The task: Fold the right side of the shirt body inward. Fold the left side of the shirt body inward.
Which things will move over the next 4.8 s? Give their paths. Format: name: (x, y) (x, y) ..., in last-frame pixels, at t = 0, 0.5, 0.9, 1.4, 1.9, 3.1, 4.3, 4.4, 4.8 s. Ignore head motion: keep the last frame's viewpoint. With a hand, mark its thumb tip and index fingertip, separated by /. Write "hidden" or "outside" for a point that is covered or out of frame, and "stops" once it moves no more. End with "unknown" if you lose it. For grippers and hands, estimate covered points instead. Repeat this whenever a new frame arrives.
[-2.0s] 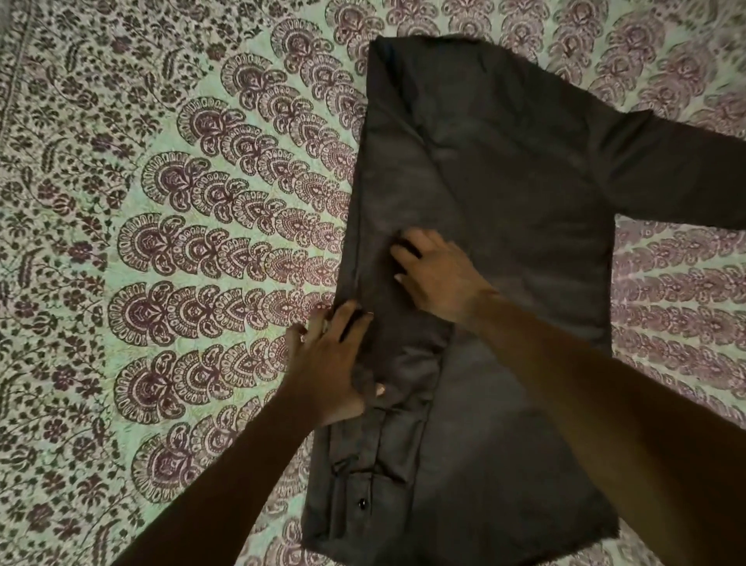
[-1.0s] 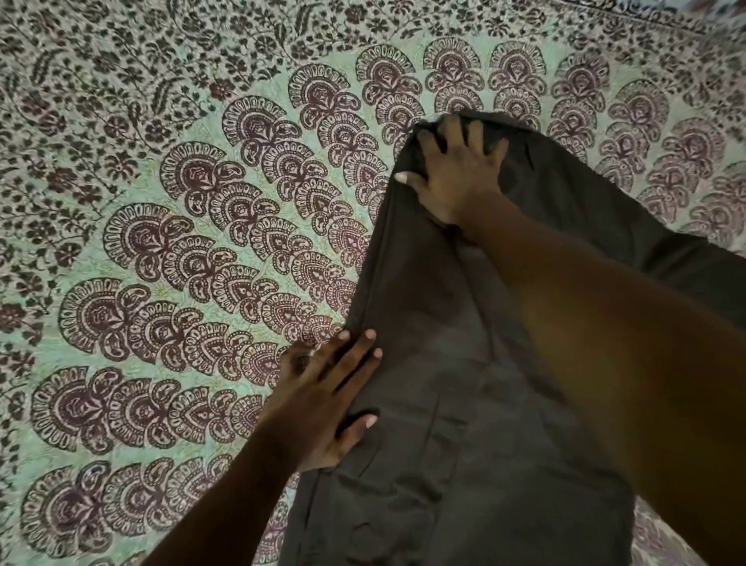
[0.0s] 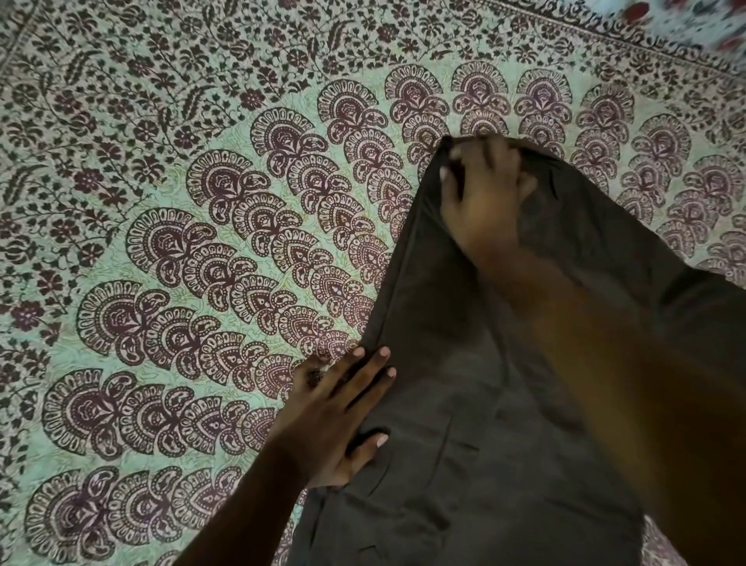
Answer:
dark long-sleeved shirt: (504, 403) (500, 408) (500, 408) (500, 408) (500, 408) (552, 394) (476, 434) (477, 434) (469, 419)
left hand: (379, 432)/(383, 365) (381, 435)/(385, 369) (327, 563)/(342, 485) outside/(310, 542) outside/(393, 541) outside (369, 315)/(369, 281) (307, 274)/(300, 233) (192, 195)/(226, 189)
right hand: (448, 174)/(456, 161) (410, 252)/(421, 211) (400, 468)/(402, 425) outside outside/(495, 542) outside (649, 376)/(664, 360) (626, 367)/(643, 352) (514, 336)/(523, 330)

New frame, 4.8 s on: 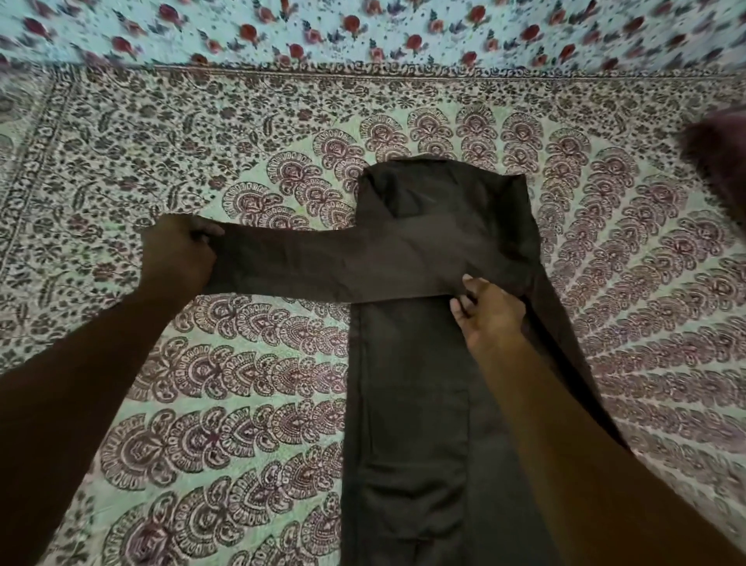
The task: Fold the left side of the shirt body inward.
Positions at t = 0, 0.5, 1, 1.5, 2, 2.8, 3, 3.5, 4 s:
dark long-sleeved shirt: (460, 373) (451, 370) (445, 367) (450, 369) (441, 375) (453, 386) (456, 386) (456, 387) (440, 373)
left hand: (196, 246)/(218, 238) (288, 288)/(278, 250) (295, 285)/(279, 250) (343, 308)/(339, 270) (531, 399)/(533, 368) outside/(555, 565) outside outside outside
right hand: (458, 281)/(465, 277) (437, 277)/(443, 274) (414, 274)/(417, 272) (471, 316)/(483, 296) (587, 411)/(582, 399) (607, 563)/(605, 559) outside outside (572, 554)/(549, 508)

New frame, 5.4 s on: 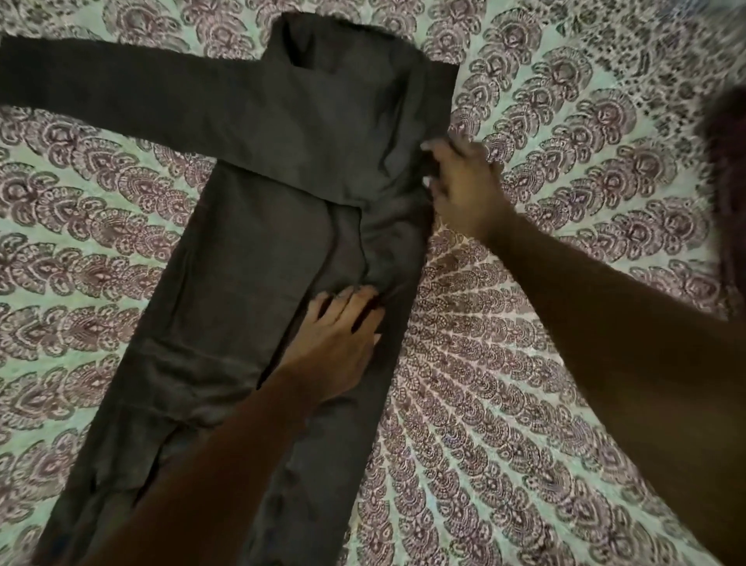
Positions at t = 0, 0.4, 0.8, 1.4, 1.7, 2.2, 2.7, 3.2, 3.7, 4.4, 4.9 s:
dark long-sleeved shirt: (286, 298) (286, 285) (293, 273) (290, 274) (290, 276) (286, 282) stops
left hand: (372, 335)/(373, 309) (372, 333)/(380, 305) (371, 337)/(379, 308) (372, 335)/(380, 311) (370, 340)/(380, 311) (372, 334)/(380, 309) (372, 335)/(381, 309) (372, 338)/(379, 307) (371, 341)/(378, 308) (270, 559)/(285, 477) (282, 526)/(315, 448)
right hand: (432, 182)/(425, 146) (423, 109)/(425, 64) (443, 100)/(450, 91) (411, 105)/(413, 85) (393, 100)/(397, 84) (382, 116)/(384, 96) (394, 197)/(408, 171) (391, 200)/(401, 161) (402, 232)/(410, 198) (320, 458)/(339, 397) (331, 538)/(341, 486)

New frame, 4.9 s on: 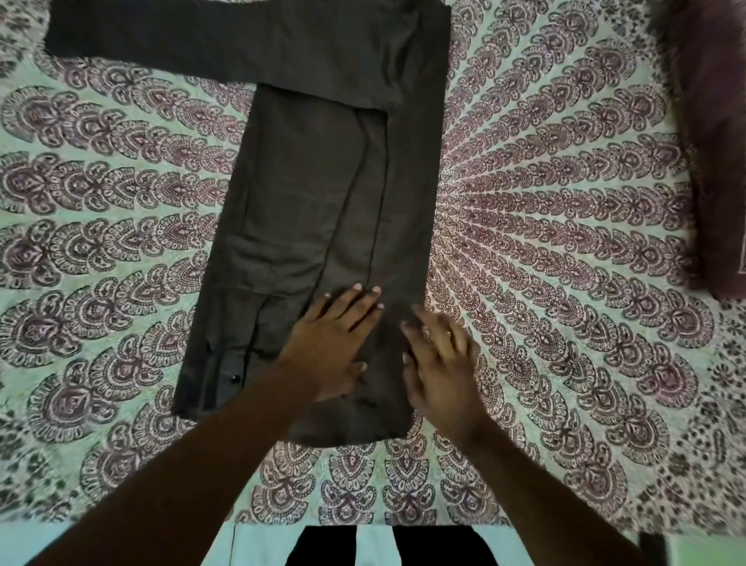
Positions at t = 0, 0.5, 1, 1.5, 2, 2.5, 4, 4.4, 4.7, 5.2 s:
dark long-sleeved shirt: (330, 187) (330, 187) (330, 187) (347, 178) (328, 163) (326, 180) (339, 192) stops
left hand: (365, 362)/(381, 299) (365, 357)/(372, 303) (255, 180)/(252, 154) (101, 36)/(97, 24) (94, 27)/(68, 33) (306, 163)/(289, 142) (292, 371)/(307, 362) (318, 305)/(312, 308) (349, 173)/(353, 157) (368, 145)/(374, 120)
right hand: (406, 359)/(407, 322) (390, 391)/(393, 351) (325, 197)/(326, 175) (241, 92)/(264, 77) (231, 92)/(258, 74) (354, 61)/(308, 63) (364, 345)/(378, 321) (363, 317)/(397, 307) (387, 221)/(417, 201) (421, 105)/(435, 86)

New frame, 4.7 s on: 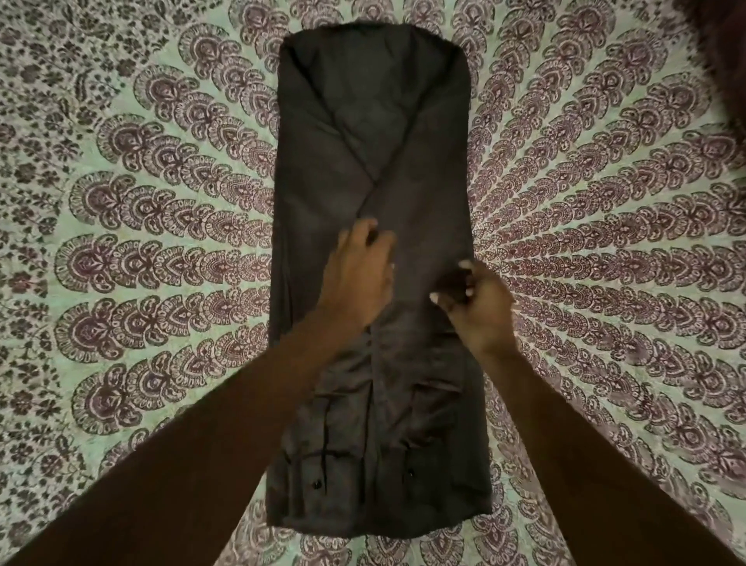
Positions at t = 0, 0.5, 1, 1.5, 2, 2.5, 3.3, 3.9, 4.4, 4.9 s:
dark long-sleeved shirt: (375, 268) (375, 267) (372, 246) (372, 240) (370, 253) (370, 253) (370, 253) (370, 253) (370, 253) (375, 260)
left hand: (386, 267)/(386, 246) (395, 220)/(394, 189) (390, 223)/(392, 193) (389, 226)/(392, 194) (388, 226)/(389, 196) (388, 227)/(389, 196) (393, 226)/(392, 192) (405, 319)/(405, 264) (359, 403)/(364, 372) (304, 482)/(311, 444)
right hand: (431, 299)/(456, 269) (441, 167)/(452, 142) (446, 60)/(441, 53) (439, 41)/(459, 45) (406, 110)/(431, 71) (402, 140)/(425, 106) (439, 259)/(446, 224) (433, 380)/(445, 322) (451, 444)/(438, 397) (435, 462)/(465, 431)

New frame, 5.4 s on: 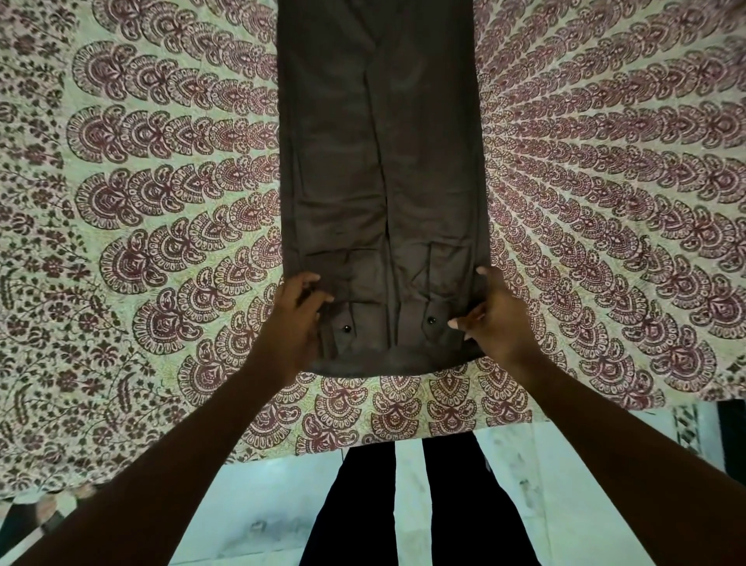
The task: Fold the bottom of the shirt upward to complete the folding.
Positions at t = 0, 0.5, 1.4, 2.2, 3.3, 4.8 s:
dark long-sleeved shirt: (382, 134) (381, 140) (378, 85) (379, 70) (380, 65) outside
left hand: (319, 318)/(328, 297) (270, 319)/(319, 295) (299, 131)/(301, 133) (303, 114)/(270, 88) (305, 227)/(306, 187) outside
right hand: (451, 323)/(474, 273) (502, 312)/(447, 297) (442, 111)/(447, 96) (471, 75)/(494, 61) (467, 205)/(459, 172) outside

